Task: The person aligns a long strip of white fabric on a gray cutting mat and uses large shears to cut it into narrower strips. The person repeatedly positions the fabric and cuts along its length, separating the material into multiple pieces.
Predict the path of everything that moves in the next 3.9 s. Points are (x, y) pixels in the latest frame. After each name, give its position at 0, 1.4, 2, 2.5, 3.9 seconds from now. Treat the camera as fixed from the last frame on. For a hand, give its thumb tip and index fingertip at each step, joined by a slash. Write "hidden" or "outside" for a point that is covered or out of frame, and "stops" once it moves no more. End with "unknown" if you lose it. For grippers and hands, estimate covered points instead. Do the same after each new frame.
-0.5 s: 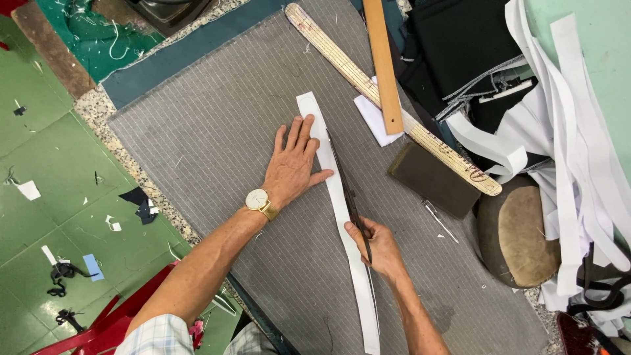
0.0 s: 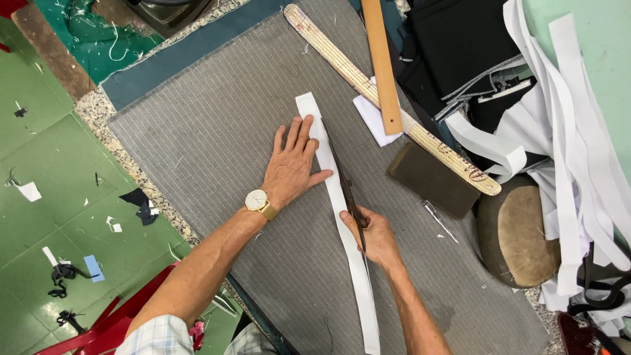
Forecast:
large dark tailor's shears: (344, 187) (341, 179) (338, 171) (340, 171) (369, 230)
right hand: (339, 212)/(344, 221) (334, 203)/(338, 213) (326, 193)/(335, 211) (330, 191)/(337, 210) (363, 265)/(368, 242)

